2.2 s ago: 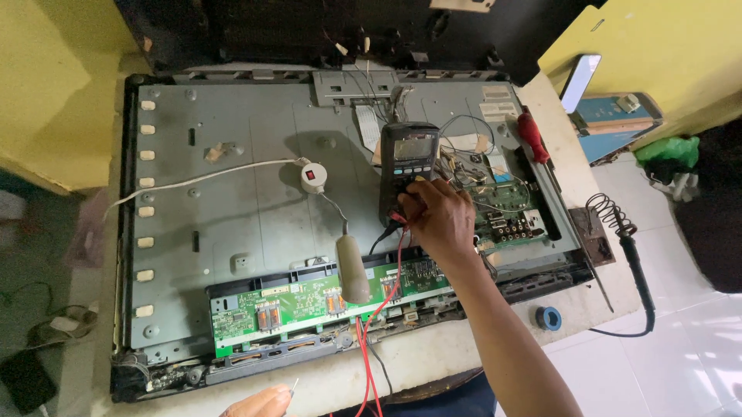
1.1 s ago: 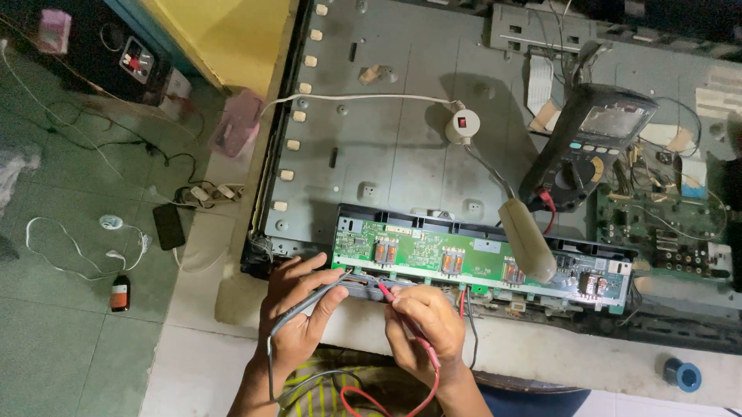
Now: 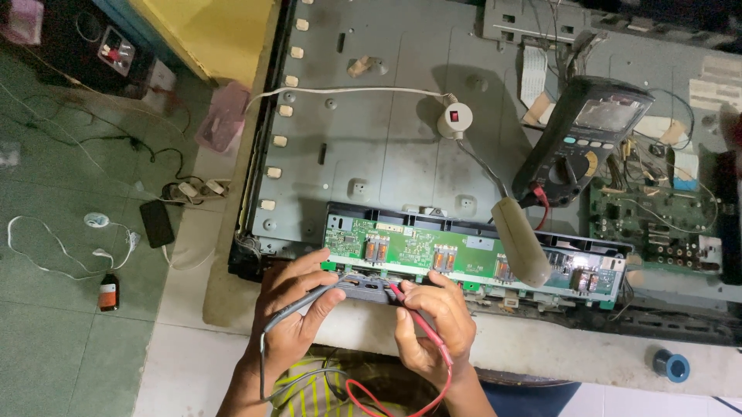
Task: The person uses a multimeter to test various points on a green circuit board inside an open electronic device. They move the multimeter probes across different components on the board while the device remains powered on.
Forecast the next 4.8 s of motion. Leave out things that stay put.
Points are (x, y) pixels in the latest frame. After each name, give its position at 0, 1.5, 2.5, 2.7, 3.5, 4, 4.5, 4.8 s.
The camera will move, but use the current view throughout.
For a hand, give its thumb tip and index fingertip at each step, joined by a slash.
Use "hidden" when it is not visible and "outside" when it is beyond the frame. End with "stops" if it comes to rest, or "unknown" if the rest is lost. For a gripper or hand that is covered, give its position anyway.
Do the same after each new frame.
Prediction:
red multimeter probe: (419, 320) (420, 314) (421, 317) (421, 317) (423, 319) (434, 332) (461, 332) (456, 325)
left hand: (337, 293)/(334, 279) (332, 279)/(331, 273) (328, 277)/(329, 271) (327, 277)/(329, 270) (329, 278)/(329, 270) (333, 283)/(333, 275) stops
right hand: (402, 309)/(407, 304) (405, 303)/(406, 297) (407, 304)/(408, 301) (407, 304)/(407, 302) (409, 305)/(409, 300) (418, 320)/(421, 316) (445, 323)/(448, 316) (437, 314)/(442, 308)

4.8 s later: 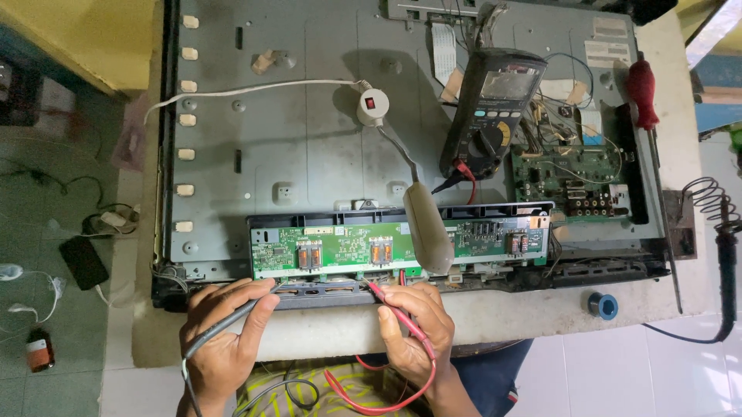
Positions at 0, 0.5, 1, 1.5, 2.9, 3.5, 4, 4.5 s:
red multimeter probe: (401, 315) (398, 316) (397, 315) (398, 315) (317, 325) (322, 325) (302, 299) (302, 300)
dark grey multimeter probe: (223, 323) (225, 321) (224, 322) (226, 321) (224, 318) (226, 315) (240, 302) (239, 305)
right hand: (382, 308)/(386, 301) (381, 308)/(385, 300) (381, 308)/(384, 301) (381, 309)/(385, 301) (304, 312)/(301, 309) (315, 316)/(309, 308) (308, 299)/(304, 308) (317, 303)/(308, 311)

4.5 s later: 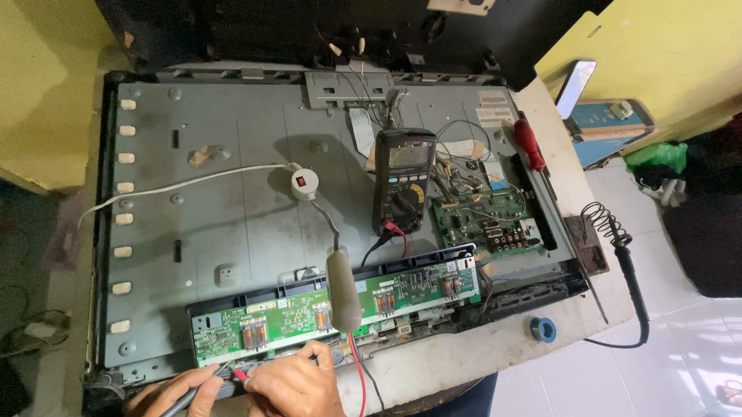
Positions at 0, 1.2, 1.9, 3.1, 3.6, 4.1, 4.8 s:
red multimeter probe: (246, 380) (308, 391) (306, 391) (306, 392) (305, 394) (349, 377) (346, 379)
dark grey multimeter probe: (185, 400) outside (226, 405) (231, 402) (230, 403) (276, 398) (273, 390)
left hand: (211, 379)/(211, 369) (232, 383)/(225, 373) (262, 375)/(256, 364) (265, 371)/(257, 362) (264, 372)/(256, 363) (308, 367)/(294, 364) (305, 362)/(295, 360)
right hand: (262, 380)/(251, 389) (292, 386)/(291, 379) (288, 384)/(287, 376) (289, 383)/(286, 376) (288, 384)/(286, 378) (333, 373)/(334, 367) (328, 373)/(330, 366)

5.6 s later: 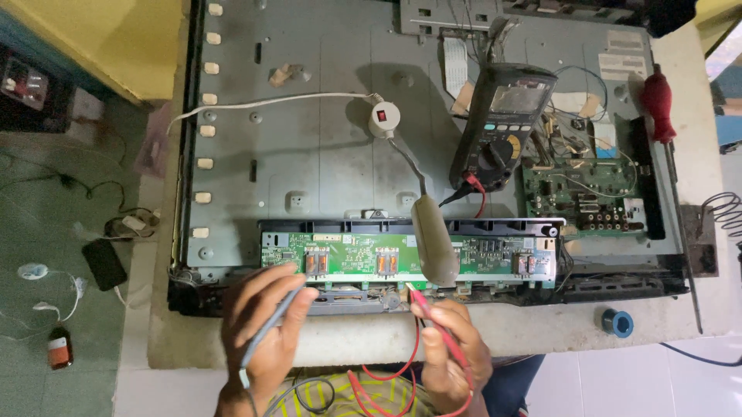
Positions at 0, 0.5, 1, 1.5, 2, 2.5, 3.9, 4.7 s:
long green circuit board: (407, 258) (404, 259) (407, 268) (405, 244) (409, 250) (407, 268) (416, 275) (416, 196)
red multimeter probe: (438, 327) (577, 287) (604, 308) (605, 266) (591, 260) (590, 275) (585, 285) (591, 211)
dark grey multimeter probe: (271, 321) (240, 305) (226, 315) (242, 307) (231, 299) (232, 316) (238, 308) (236, 228)
long black plastic board holder: (407, 227) (407, 227) (407, 227) (407, 227) (401, 282) (402, 301) (409, 309) (419, 168)
left hand: (308, 295)/(299, 279) (272, 279)/(266, 277) (268, 286)/(262, 279) (279, 277)/(268, 266) (277, 278)/(275, 271) (280, 297)/(278, 291) (273, 285)/(271, 276) (276, 207)/(282, 206)
right hand: (436, 332)/(438, 312) (549, 272)/(560, 265) (551, 290)/(582, 289) (587, 264)/(590, 260) (554, 254)/(572, 245) (552, 264)/(571, 264) (554, 267)/(570, 282) (554, 198)/(577, 205)

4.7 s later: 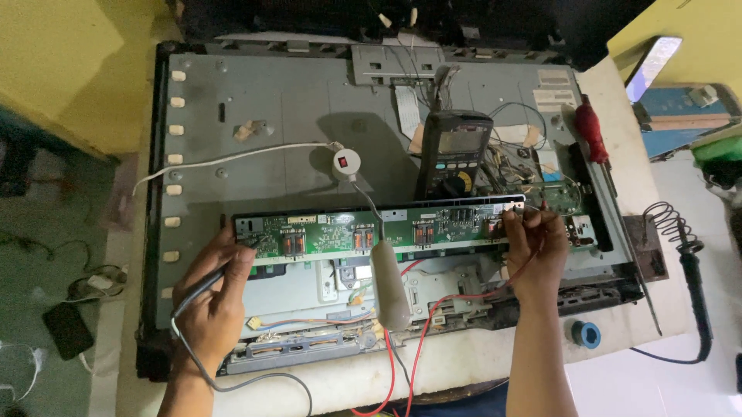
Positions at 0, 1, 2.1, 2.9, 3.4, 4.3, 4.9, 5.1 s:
long green circuit board: (378, 235) (387, 299) (386, 273) (397, 260) (395, 267) (401, 269) stops
red multimeter probe: (541, 232) (550, 276) (563, 271) (553, 276) (552, 273) (496, 305) (373, 279) (420, 284)
dark grey multimeter probe: (205, 284) (227, 324) (236, 337) (238, 308) (244, 323) (229, 331) (262, 298) (281, 308)
long black plastic board holder: (378, 210) (369, 258) (388, 236) (395, 233) (394, 238) (400, 241) stops
left hand: (245, 259)/(251, 257) (264, 304)/(262, 308) (267, 311)/(261, 306) (275, 280)/(271, 275) (278, 300)/(273, 293) (257, 301)/(261, 274) (301, 284)/(291, 267) (308, 300)/(302, 281)
right hand: (508, 222)/(529, 227) (514, 270)/(531, 272) (516, 283)/(545, 282) (520, 273)/(538, 278) (522, 264)/(536, 271) (480, 307)/(475, 291) (368, 283)/(371, 279) (397, 287)/(397, 278)

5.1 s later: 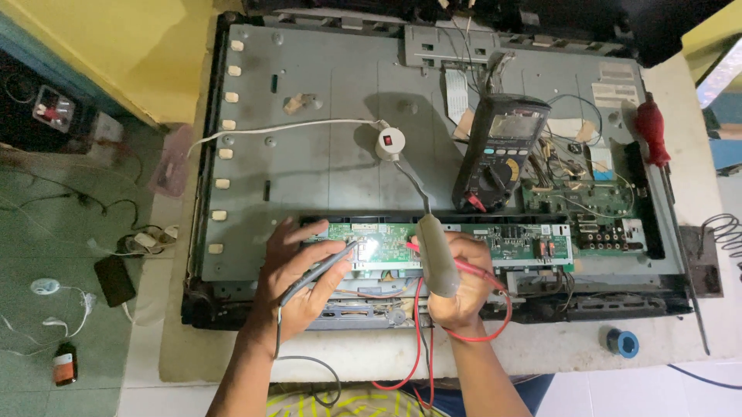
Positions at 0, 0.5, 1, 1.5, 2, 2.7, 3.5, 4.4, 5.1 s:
red multimeter probe: (457, 263) (427, 292) (420, 291) (417, 291) (421, 291) (418, 289) (471, 289) (457, 292) (451, 289)
dark grey multimeter probe: (318, 271) (311, 300) (321, 296) (319, 297) (318, 299) (313, 297) (319, 302) (365, 292) (361, 289)
left hand: (343, 267)/(339, 248) (337, 295)/(342, 276) (348, 291)/(349, 276) (347, 291)/(350, 277) (345, 290)/(350, 275) (341, 286)/(347, 270) (347, 289)/(348, 278) (390, 286)/(389, 279) (389, 284)/(388, 276)
right hand: (433, 263)/(434, 255) (410, 287)/(412, 277) (402, 286)/(399, 281) (395, 287)/(397, 284) (396, 285)/(388, 276) (393, 285)/(387, 274) (445, 282)/(453, 280) (432, 286)/(437, 286) (430, 285)/(439, 284)

